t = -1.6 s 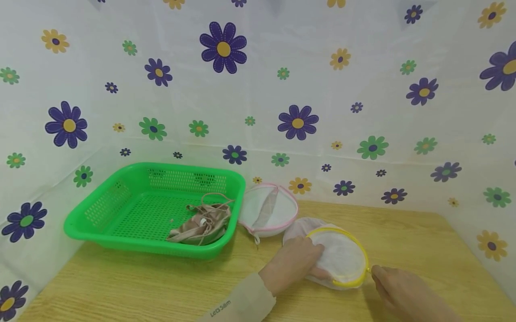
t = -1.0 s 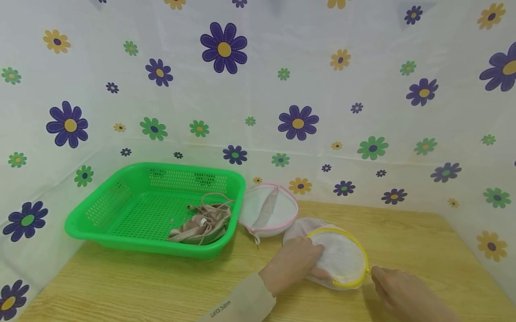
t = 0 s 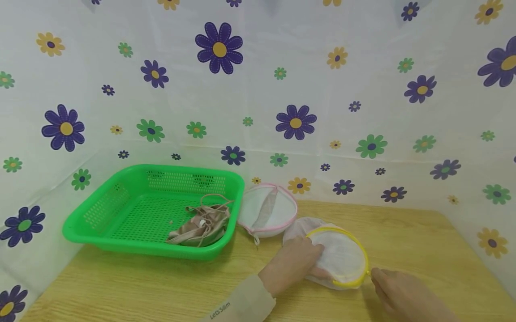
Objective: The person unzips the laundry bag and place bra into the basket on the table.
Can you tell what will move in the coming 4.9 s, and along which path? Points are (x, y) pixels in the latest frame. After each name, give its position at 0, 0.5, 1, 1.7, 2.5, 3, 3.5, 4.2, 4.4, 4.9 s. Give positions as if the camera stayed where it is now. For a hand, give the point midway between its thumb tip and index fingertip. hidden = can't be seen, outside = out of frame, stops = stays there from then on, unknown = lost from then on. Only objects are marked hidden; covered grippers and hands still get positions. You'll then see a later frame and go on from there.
right hand: (362, 281) (360, 283) (360, 287) (367, 260) (366, 262) (370, 268) (370, 270) (366, 276) stops

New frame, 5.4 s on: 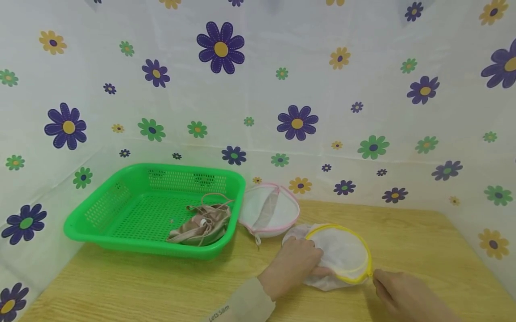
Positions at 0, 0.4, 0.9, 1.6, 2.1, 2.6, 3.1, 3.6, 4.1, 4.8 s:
white mesh laundry bag with yellow zipper: (335, 256) (334, 256) (333, 257) (333, 256) (334, 249) (330, 246) (331, 248) stops
left hand: (308, 260) (307, 260) (307, 261) (308, 260) (308, 259) (310, 252) stops
right hand: (363, 280) (361, 281) (358, 283) (353, 288) (361, 265) (358, 249) (357, 252) (357, 254) (357, 255) (355, 261)

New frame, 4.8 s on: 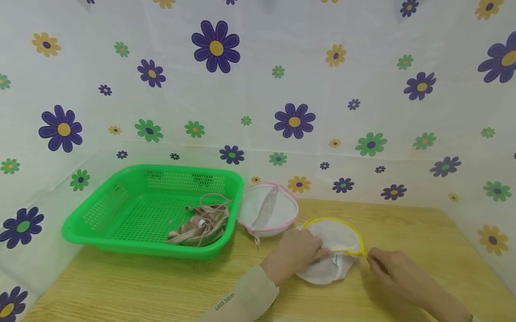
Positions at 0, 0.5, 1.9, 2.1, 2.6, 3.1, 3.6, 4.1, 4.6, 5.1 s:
left hand: (308, 248) (308, 248) (307, 250) (307, 250) (308, 250) (307, 250) (306, 253) (308, 254) (312, 210) (312, 211)
right hand: (354, 258) (354, 260) (348, 264) (348, 264) (343, 266) (338, 265) (337, 263) (351, 241) (328, 261) (316, 266)

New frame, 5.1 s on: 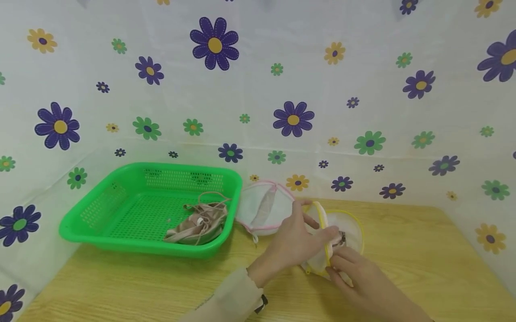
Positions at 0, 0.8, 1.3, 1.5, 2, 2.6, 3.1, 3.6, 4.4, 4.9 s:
white mesh laundry bag with yellow zipper: (335, 240) (348, 244) (350, 248) (345, 248) (338, 247) (335, 247) (334, 246) (334, 246) (349, 240) (353, 237)
dusty pink bra: hidden (374, 235) (374, 248) (372, 248) (377, 243) (380, 238) (379, 254) (376, 259) (401, 233) (418, 224)
left hand: (310, 209) (284, 259) (309, 270) (301, 271) (297, 266) (295, 263) (295, 264) (294, 265) (308, 264) (258, 248)
right hand: (314, 264) (356, 243) (352, 246) (353, 248) (368, 244) (376, 235) (363, 237) (359, 252) (409, 228) (428, 217)

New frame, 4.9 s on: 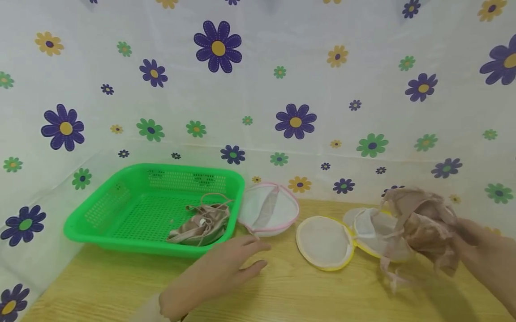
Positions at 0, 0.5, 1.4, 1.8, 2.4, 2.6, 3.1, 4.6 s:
dusty pink bra: (421, 226) (430, 214) (375, 191) (338, 183) (284, 179) (274, 175) (252, 171) (182, 218)
left hand: (260, 249) (206, 243) (178, 240) (173, 242) stops
right hand: (430, 220) (434, 209) (379, 188) (344, 184) (293, 180) (283, 178) (256, 178) (200, 211)

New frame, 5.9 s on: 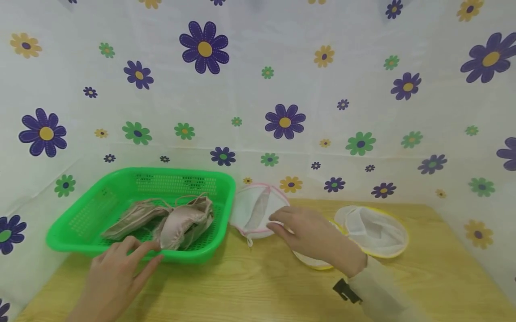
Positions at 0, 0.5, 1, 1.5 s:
white mesh laundry bag with yellow zipper: (350, 233) (346, 236) (361, 236) (383, 233)
right hand: (260, 221) (321, 230) (336, 243) (358, 238)

